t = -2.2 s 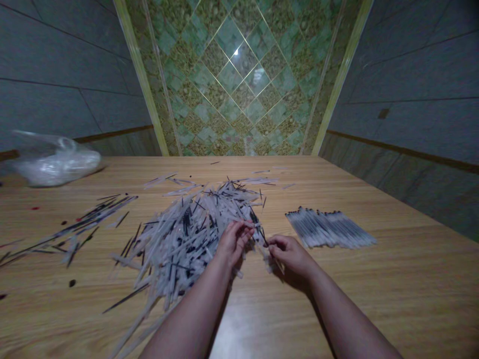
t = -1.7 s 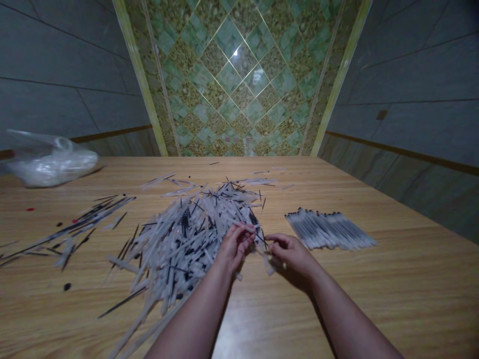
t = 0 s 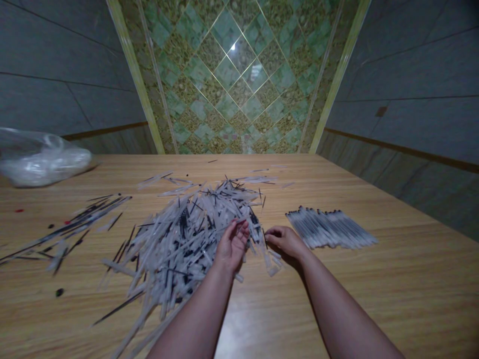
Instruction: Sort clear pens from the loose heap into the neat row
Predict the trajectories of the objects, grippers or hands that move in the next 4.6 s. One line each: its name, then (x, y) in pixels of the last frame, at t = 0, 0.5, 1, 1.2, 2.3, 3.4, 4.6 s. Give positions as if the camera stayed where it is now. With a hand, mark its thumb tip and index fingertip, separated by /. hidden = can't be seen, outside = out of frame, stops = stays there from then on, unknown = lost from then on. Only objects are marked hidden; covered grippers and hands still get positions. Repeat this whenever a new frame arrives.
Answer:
clear pen barrel: (239, 222) (238, 223) (236, 222) (231, 219) (239, 224) (246, 227) (248, 228)
left hand: (238, 225)/(237, 221) (238, 224)/(237, 220) (238, 223)/(236, 219) (234, 222)/(233, 218) (241, 225)/(240, 221) (248, 229)/(247, 225) (253, 230)/(251, 226)
right hand: (267, 237)/(265, 238) (257, 242)/(255, 241) (251, 248)/(249, 247) (254, 244)/(251, 243) (259, 248)/(261, 245) (267, 227)/(265, 223) (271, 224)/(265, 235)

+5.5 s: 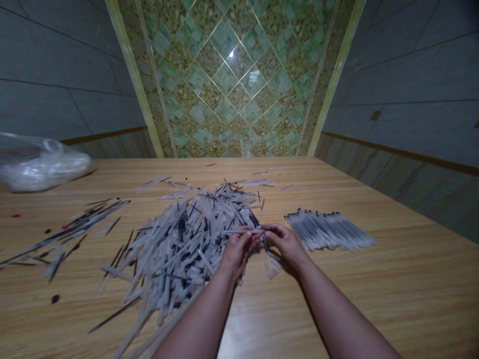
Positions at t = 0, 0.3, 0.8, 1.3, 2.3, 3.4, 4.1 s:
clear pen barrel: (245, 231) (244, 231) (246, 231) (244, 232) (239, 230) (255, 228) (261, 233)
left hand: (252, 233)/(250, 229) (252, 233)/(250, 229) (254, 233)/(252, 229) (253, 234)/(252, 229) (242, 227)/(244, 228) (248, 239)/(249, 234) (253, 242)/(257, 238)
right hand: (266, 233)/(263, 227) (266, 232)/(263, 228) (268, 229)/(265, 233) (266, 231)/(264, 235) (263, 241)/(262, 235) (271, 227)/(270, 225) (274, 224)/(273, 219)

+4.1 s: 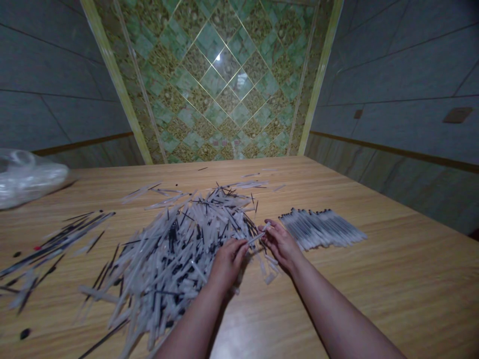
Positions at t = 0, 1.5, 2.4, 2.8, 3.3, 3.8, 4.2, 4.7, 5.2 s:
clear pen barrel: (256, 237) (253, 241) (344, 227) hidden hidden hidden hidden hidden hidden
clear pen barrel: hidden hidden hidden hidden hidden hidden (211, 230) (226, 230) (235, 228)
left hand: (248, 248)/(252, 243) (246, 245)/(249, 257) (240, 243)/(244, 239) (244, 249)/(248, 247) (241, 247)/(246, 245) (211, 231)/(207, 229) (218, 227)/(216, 229) (228, 232)/(231, 222) (236, 238)/(238, 224)
right hand: (269, 227)/(267, 222) (263, 237)/(260, 235) (329, 223)/(328, 217) (250, 241)/(254, 239) (249, 248)/(253, 246) (250, 250)/(252, 248) (251, 250)/(251, 246) (252, 247)/(252, 242) (255, 258)/(258, 260)

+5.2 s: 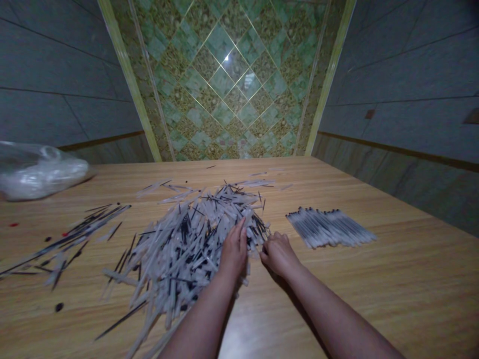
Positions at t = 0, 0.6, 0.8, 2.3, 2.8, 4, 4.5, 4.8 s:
right hand: (263, 252)/(266, 254) (288, 221)/(284, 220) (296, 217)/(290, 215) (274, 239)/(270, 238) (267, 241)/(264, 241) (256, 250)/(250, 239) (259, 250)/(249, 245) (254, 246)/(243, 240)

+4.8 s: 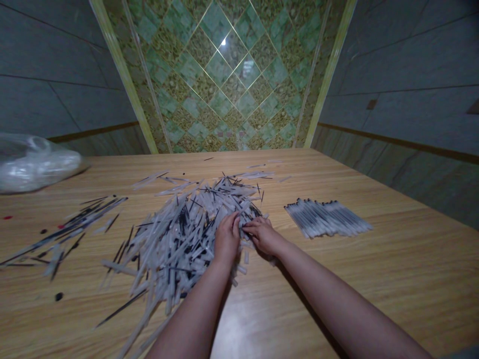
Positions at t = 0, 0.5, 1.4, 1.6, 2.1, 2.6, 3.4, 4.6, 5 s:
clear pen barrel: (237, 219) (236, 218) (235, 217) (236, 217) (249, 220) (259, 222) stops
left hand: (239, 220)/(242, 213) (237, 218)/(240, 212) (237, 217)/(239, 211) (238, 217)/(240, 211) (247, 225)/(251, 221) (252, 229)/(256, 225) stops
right hand: (252, 236)/(241, 231) (254, 240)/(237, 237) (240, 241)/(238, 243) (248, 244)/(246, 247) (272, 221)/(269, 215) (270, 222)/(267, 217) (270, 224)/(267, 219) (272, 220)/(270, 226) (271, 222)/(267, 222)

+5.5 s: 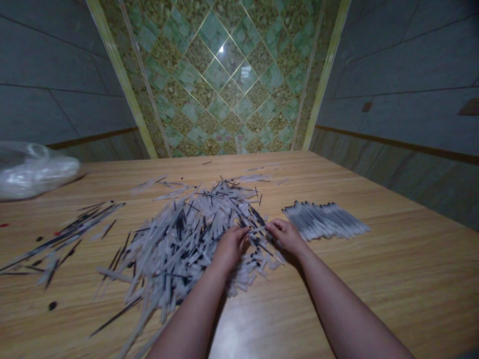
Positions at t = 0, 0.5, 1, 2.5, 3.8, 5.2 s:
clear pen barrel: (255, 229) (235, 226) (235, 224) (278, 206) hidden hidden
left hand: (248, 236)/(254, 231) (241, 225)/(244, 223) (231, 218)/(228, 220) (234, 219)/(236, 220) (230, 225)/(227, 220) (223, 213)/(223, 212)
right hand: (267, 225)/(266, 232) (266, 235)/(265, 231) (261, 231)/(255, 232) (292, 212)/(287, 211) (263, 227)/(258, 224) (234, 251)/(227, 241)

